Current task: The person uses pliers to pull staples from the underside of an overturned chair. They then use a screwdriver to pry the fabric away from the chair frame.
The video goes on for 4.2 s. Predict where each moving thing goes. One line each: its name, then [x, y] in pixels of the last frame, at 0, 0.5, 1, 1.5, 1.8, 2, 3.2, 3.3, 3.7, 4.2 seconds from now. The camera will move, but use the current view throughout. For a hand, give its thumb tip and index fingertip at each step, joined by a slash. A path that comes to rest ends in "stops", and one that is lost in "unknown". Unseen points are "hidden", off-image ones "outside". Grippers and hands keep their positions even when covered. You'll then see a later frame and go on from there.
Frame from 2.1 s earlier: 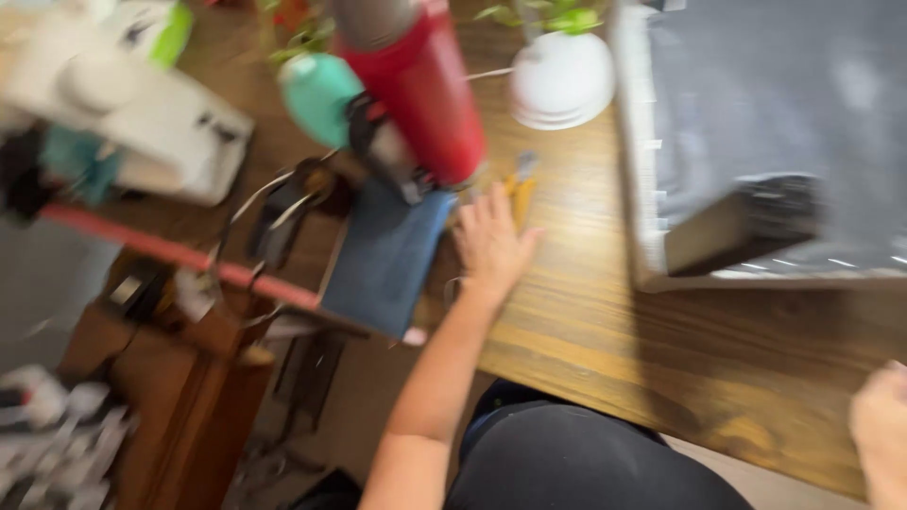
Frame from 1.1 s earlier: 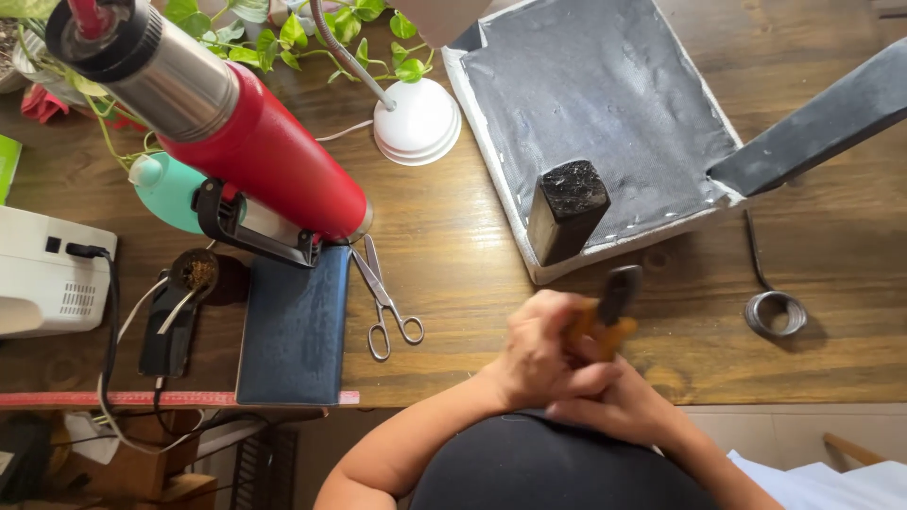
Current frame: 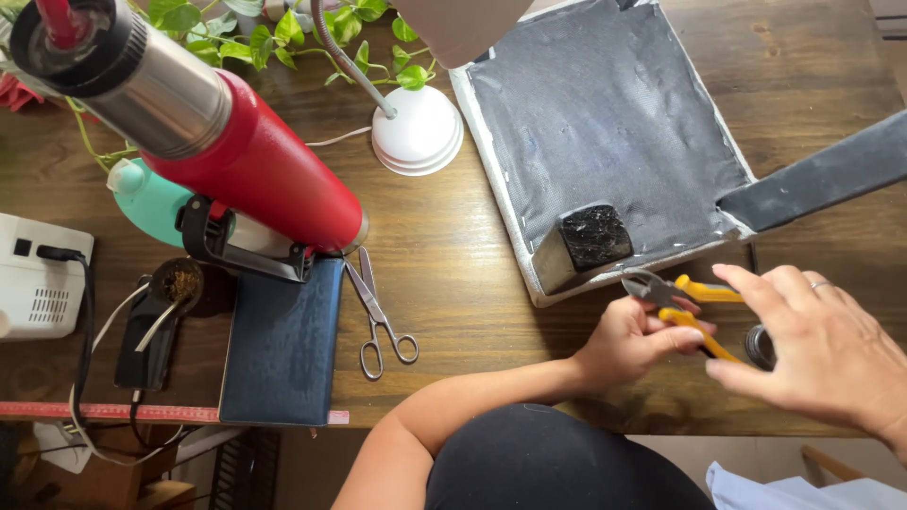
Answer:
yellow-handled pliers: [680, 305] [690, 272] [685, 273] [668, 277] [673, 280] [639, 280] [598, 249] [601, 264] [608, 287] [606, 348]
upholstered chair with black legs: [602, 144] [602, 144] [602, 144] [613, 140] [616, 131] stops
left hand: [696, 337]/[700, 314] [691, 299]/[693, 282] [606, 354]/[587, 353] [602, 260]/[550, 210] [571, 233]/[516, 201] [562, 226]/[511, 197] [541, 224]/[498, 186] [540, 224]/[498, 190] [542, 221]/[495, 188] [544, 226]/[496, 182]
right hand: [711, 370]/[720, 270] [713, 324]/[726, 237] [750, 276]/[728, 243] [736, 285]/[732, 249] [705, 338]/[717, 268] [700, 302]/[706, 253] [642, 253]/[653, 216] [645, 269]/[660, 243] [638, 333]/[655, 300] [611, 375]/[610, 354]

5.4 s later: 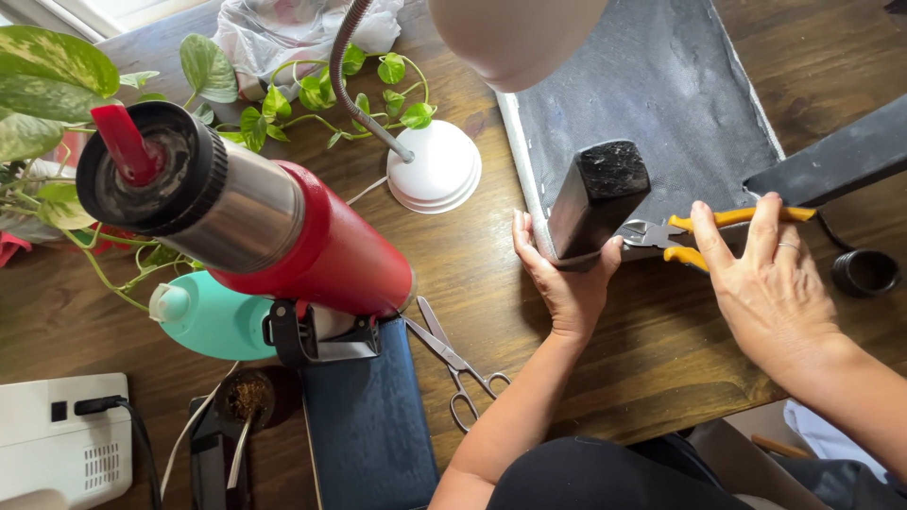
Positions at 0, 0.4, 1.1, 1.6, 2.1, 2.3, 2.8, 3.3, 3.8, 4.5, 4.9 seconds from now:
yellow-handled pliers: [686, 241] [682, 244] [740, 326] [729, 335] [728, 296] [724, 287] [736, 273] [716, 296] [730, 311] [684, 293] [677, 247]
upholstered chair with black legs: [638, 111] [636, 111] [648, 111] [652, 109] [660, 114] [658, 112] [656, 115] [649, 116] [649, 122] [700, 114] [718, 92]
left hand: [616, 239]/[520, 218] [616, 242]/[521, 216] [646, 246]/[579, 223] [651, 247]/[579, 222] [634, 248]/[579, 218] [615, 238]/[580, 218] [610, 238]/[578, 222] [614, 244]/[579, 227] [624, 244]/[577, 223] [593, 210]/[532, 170] [617, 210]/[576, 152]
right hand: [743, 254]/[702, 208] [731, 245]/[700, 219] [752, 345]/[736, 347] [724, 354]/[701, 369] [749, 302]/[713, 328] [746, 286]/[714, 320] [731, 255]/[740, 297] [717, 293]/[699, 303] [734, 321]/[706, 339] [702, 328]/[698, 320] [715, 286]/[682, 272]

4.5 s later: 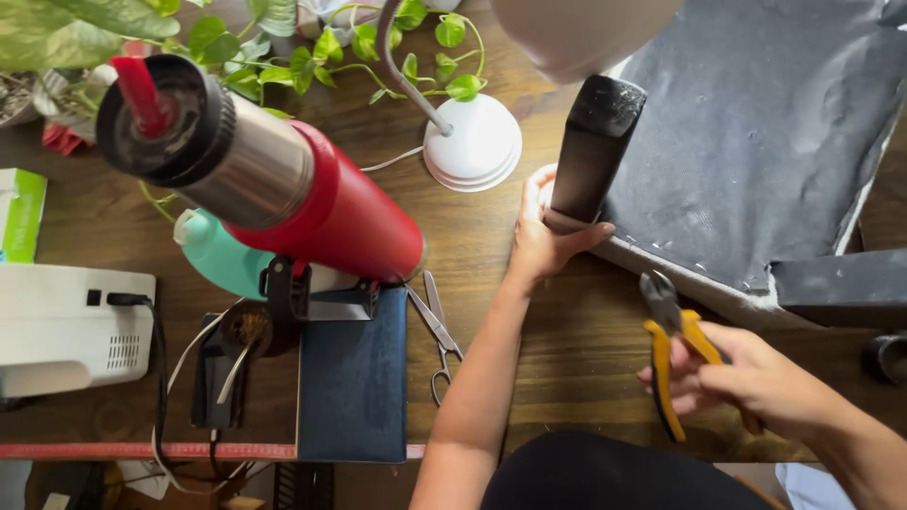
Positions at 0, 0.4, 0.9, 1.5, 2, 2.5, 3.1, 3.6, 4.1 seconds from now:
yellow-handled pliers: [677, 337] [684, 290] [709, 274] [716, 251] [692, 277] [701, 315] [710, 377] [743, 386] [770, 311]
upholstered chair with black legs: [751, 156] [779, 134] [801, 117] [801, 117] [804, 131] [746, 122] [749, 131] stops
left hand: [606, 232]/[557, 174] [632, 236]/[607, 166] [693, 269]/[695, 277] [697, 248]/[682, 275] [694, 204]/[678, 152] [704, 252]/[672, 211] [684, 331]/[692, 317] [661, 321]/[667, 322] [560, 309]/[551, 305]
right hand: [685, 376]/[683, 368] [710, 339]/[682, 316] [741, 315]/[710, 301] [767, 316]/[766, 264] [682, 340]/[731, 300] [655, 358]/[690, 328] [704, 434]/[710, 377] [722, 418]/[747, 401] [774, 351]/[814, 320]

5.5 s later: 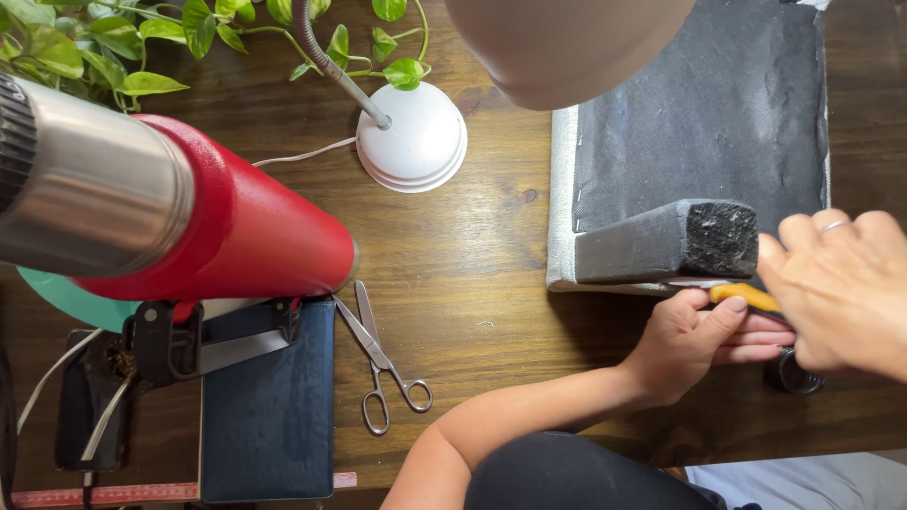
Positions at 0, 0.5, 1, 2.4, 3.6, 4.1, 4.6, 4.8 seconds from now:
yellow-handled pliers: [740, 295] [734, 298] [718, 310] [701, 314] [706, 304] [703, 309] [671, 319] [685, 324]
left hand: [745, 303]/[773, 315] [741, 306]/[770, 316] [730, 313]/[752, 325] [707, 338]/[693, 338] [707, 322]/[708, 321] [712, 365]/[663, 369] [690, 287]/[656, 214] [680, 288]/[649, 213]
right hand: [800, 328]/[785, 265] [792, 328]/[779, 270] [756, 358]/[775, 285] [705, 340]/[737, 316] [738, 338]/[753, 298] [747, 329]/[750, 312] [668, 357]/[703, 321] [683, 369]/[720, 319]

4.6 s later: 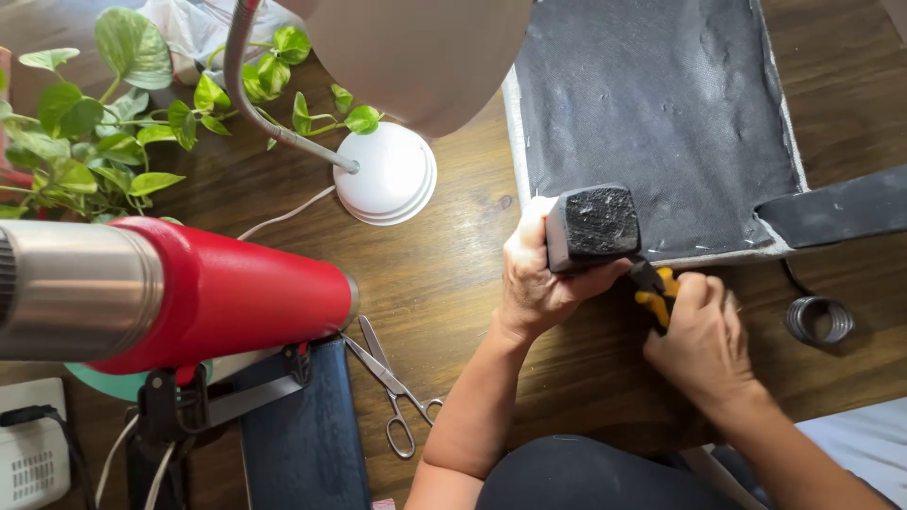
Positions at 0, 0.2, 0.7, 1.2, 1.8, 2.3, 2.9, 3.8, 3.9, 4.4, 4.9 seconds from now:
yellow-handled pliers: [658, 293] [669, 295] [689, 271] [671, 255] [668, 269] [678, 362] [691, 263] [682, 278] [675, 279] [663, 286] [630, 346]
left hand: [622, 264]/[578, 203] [617, 266]/[573, 202] [623, 265]/[568, 205] [613, 257]/[569, 201] [614, 261]/[567, 204] [616, 251]/[570, 198] [622, 268]/[581, 211] [623, 270]/[580, 213] [624, 268]/[582, 212] [624, 264]/[580, 219] [582, 349]/[569, 321]
right hand: [663, 331]/[688, 289] [677, 341]/[701, 284] [747, 297]/[739, 265] [712, 232]/[702, 206] [729, 296]/[716, 262] [685, 408]/[645, 371] [736, 293]/[739, 231] [712, 298]/[722, 284] [700, 304]/[713, 289] [644, 305]/[650, 303] [623, 365]/[632, 338]

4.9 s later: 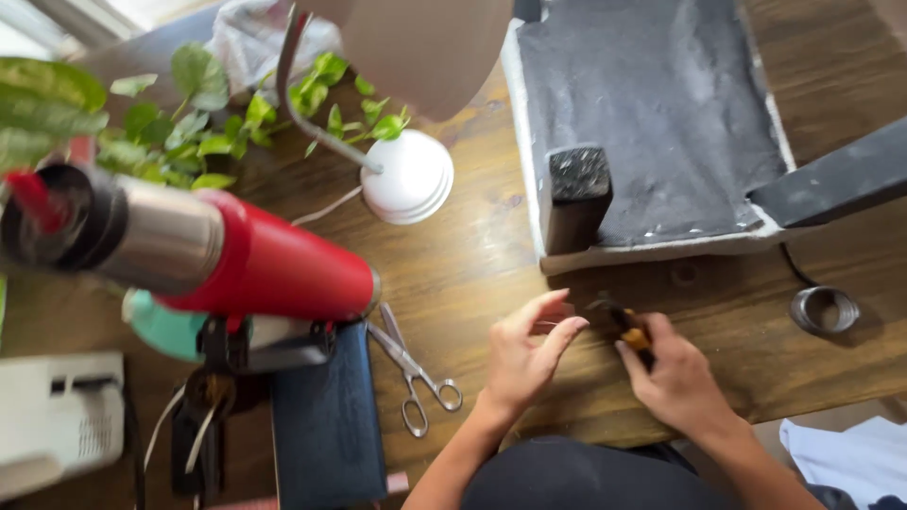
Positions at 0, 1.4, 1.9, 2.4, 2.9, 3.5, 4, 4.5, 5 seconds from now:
yellow-handled pliers: [632, 333] [736, 255] [708, 328] [760, 374] [702, 263] [680, 251] [684, 243] [674, 239] [670, 258]
upholstered chair with black legs: [645, 120] [646, 111] [642, 126] [709, 136] [713, 122] stops
small bent metal staple: [592, 303] hidden [495, 315] stops
left hand: [576, 320]/[566, 295] [592, 213]/[536, 167] [540, 197]/[500, 162] [595, 184]/[564, 111] [575, 203]/[539, 183] [598, 249]/[615, 217] [592, 250]/[622, 216] [602, 255]/[618, 209] [606, 256]/[620, 210]
right hand: [625, 350]/[634, 325] [740, 306]/[792, 249] [694, 356]/[715, 323] [733, 405]/[751, 371] [710, 300]/[740, 295] [719, 276]/[739, 263] [714, 260]/[738, 224] [716, 246]/[725, 230] [702, 275]/[714, 268]

